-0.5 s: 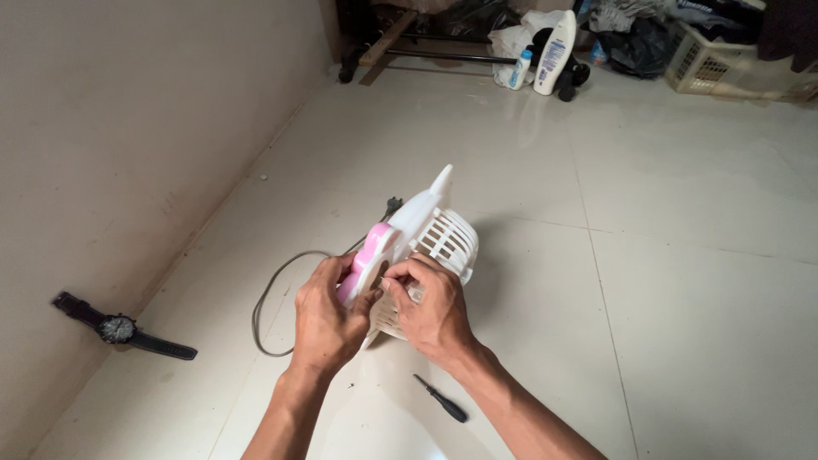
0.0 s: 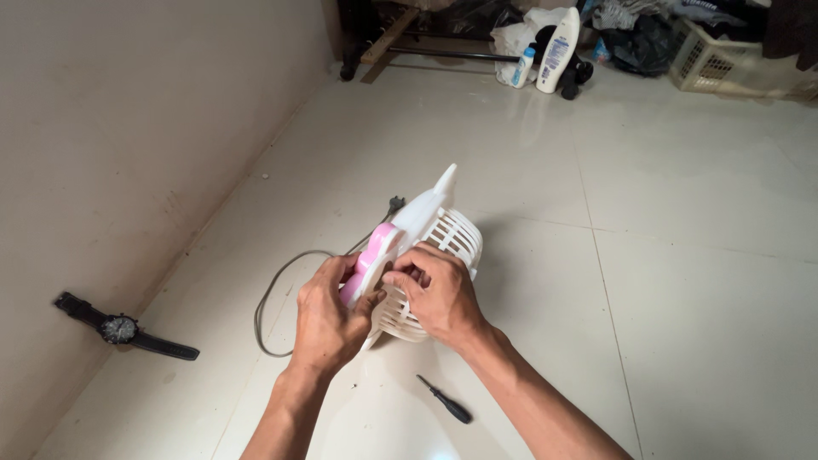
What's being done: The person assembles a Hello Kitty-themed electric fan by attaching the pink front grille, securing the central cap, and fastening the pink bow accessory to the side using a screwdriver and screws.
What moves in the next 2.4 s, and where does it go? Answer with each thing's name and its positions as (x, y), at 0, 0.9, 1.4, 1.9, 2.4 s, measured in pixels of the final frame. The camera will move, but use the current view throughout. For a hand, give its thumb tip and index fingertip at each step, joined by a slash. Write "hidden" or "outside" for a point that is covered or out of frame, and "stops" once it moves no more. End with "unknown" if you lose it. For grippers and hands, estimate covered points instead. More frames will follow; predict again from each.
white and pink Hello Kitty fan: (414, 256) (438, 248) (458, 243) stops
left hand: (383, 295)/(359, 262) (433, 301)/(402, 265) (485, 353)/(461, 271) (525, 352)/(501, 270) (407, 312)/(399, 267)
right hand: (389, 278)/(398, 275) (449, 281)/(444, 273) (482, 283)/(487, 269) (527, 249)/(518, 240) (543, 225)/(530, 217)

